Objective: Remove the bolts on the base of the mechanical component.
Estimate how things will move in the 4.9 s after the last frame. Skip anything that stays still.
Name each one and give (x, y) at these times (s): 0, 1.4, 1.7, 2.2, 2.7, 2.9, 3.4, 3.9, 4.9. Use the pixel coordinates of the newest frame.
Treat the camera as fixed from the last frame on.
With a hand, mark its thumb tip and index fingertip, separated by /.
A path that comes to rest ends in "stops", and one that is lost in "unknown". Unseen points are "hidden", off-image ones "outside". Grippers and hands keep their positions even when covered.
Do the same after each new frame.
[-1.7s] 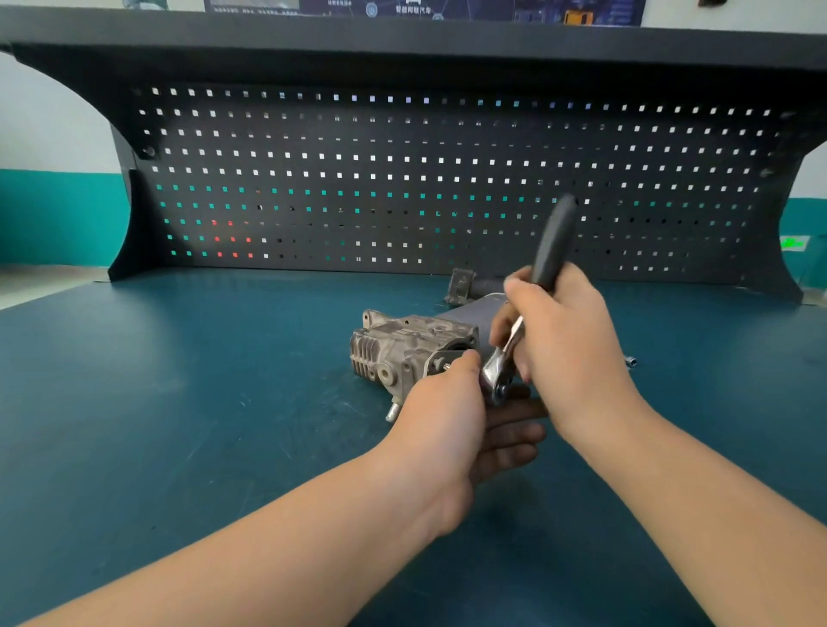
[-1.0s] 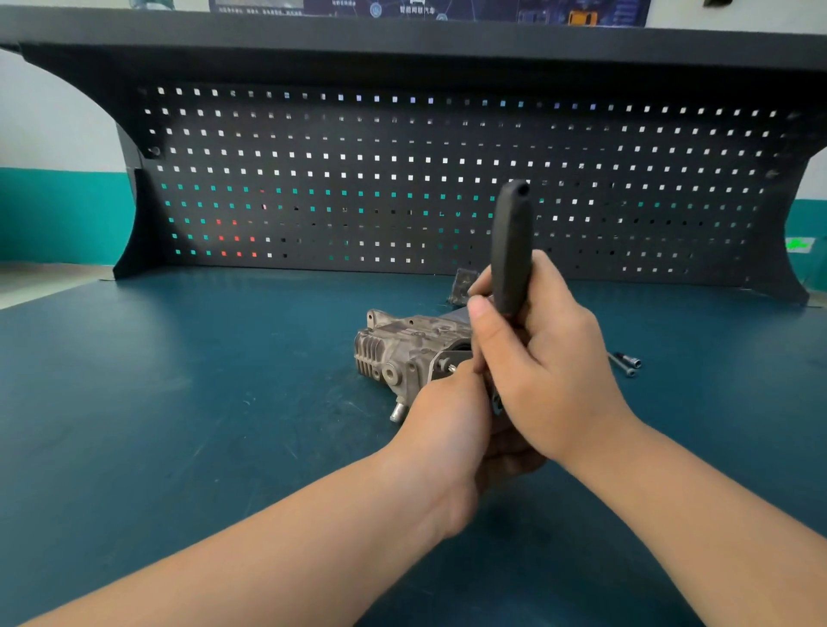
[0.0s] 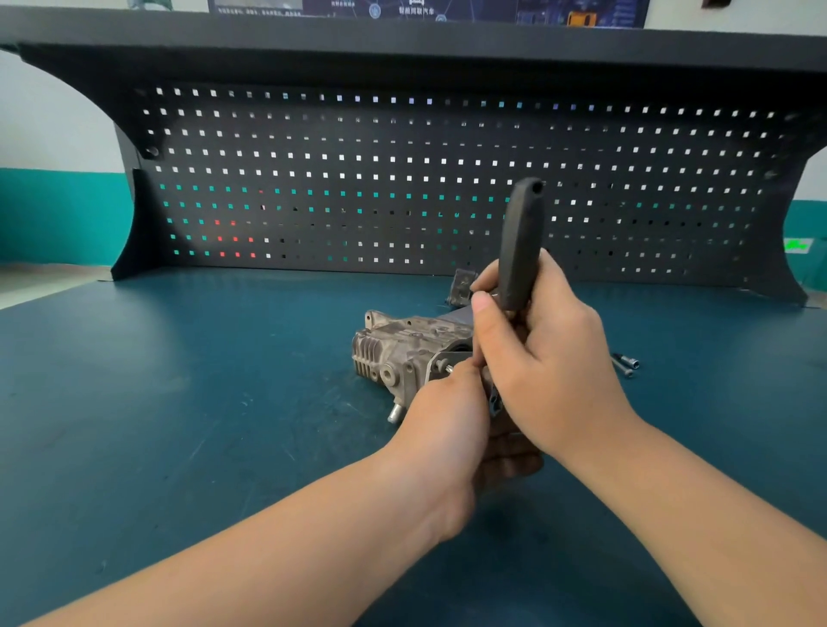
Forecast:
ratchet wrench with black handle: (513, 297) (511, 298) (540, 316) (529, 297) (536, 304) (540, 333) (478, 312) (538, 332) (539, 320)
left hand: (492, 353)/(542, 366) (491, 360)/(528, 374) (486, 360)/(532, 394) (497, 364)/(536, 398) (488, 358)/(535, 385) (479, 353)/(532, 386) (496, 361)/(542, 372) (478, 351)/(530, 387) (484, 357)/(532, 382)
right hand: (475, 296)/(474, 290) (467, 299)/(468, 297) (515, 304)/(516, 305) (491, 289)/(494, 298) (503, 285)/(501, 308) (520, 319)/(515, 328) (439, 312)/(467, 323) (523, 311)/(511, 324) (522, 294)/(511, 313)

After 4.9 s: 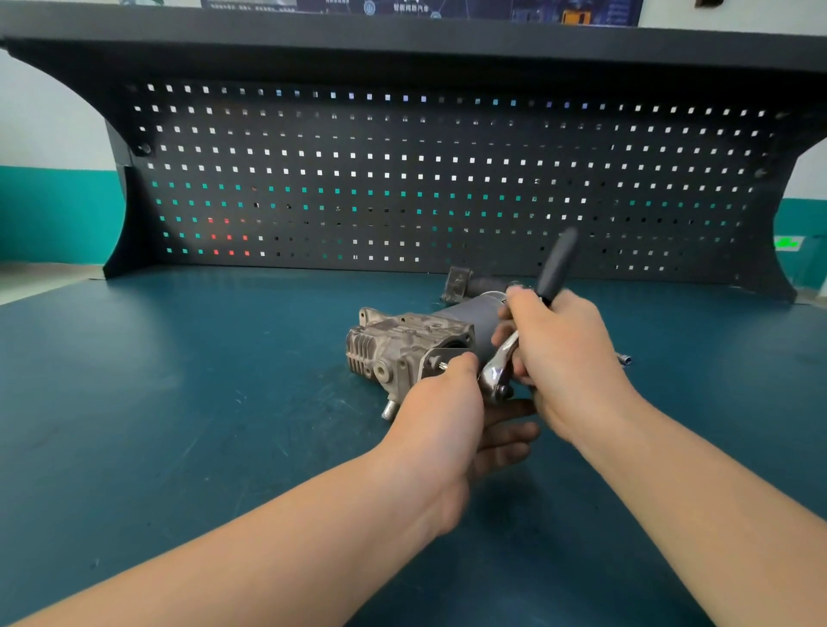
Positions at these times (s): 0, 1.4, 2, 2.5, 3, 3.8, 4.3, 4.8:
ratchet wrench with black handle: (530, 315) (553, 321) (618, 362) (607, 380) stops
left hand: (477, 353)/(524, 377) (436, 351)/(465, 361) (434, 346)/(459, 360) (429, 344)/(459, 359) (431, 346)/(471, 367) (393, 346)/(424, 350) (365, 345)/(409, 355) (370, 342)/(433, 355)
right hand: (515, 290)/(503, 310) (533, 304)/(527, 311) (610, 361)/(605, 347) (595, 344)/(603, 370) (464, 358)/(443, 315) (409, 366)/(406, 347) (382, 359)/(399, 360) (591, 274)/(599, 287)

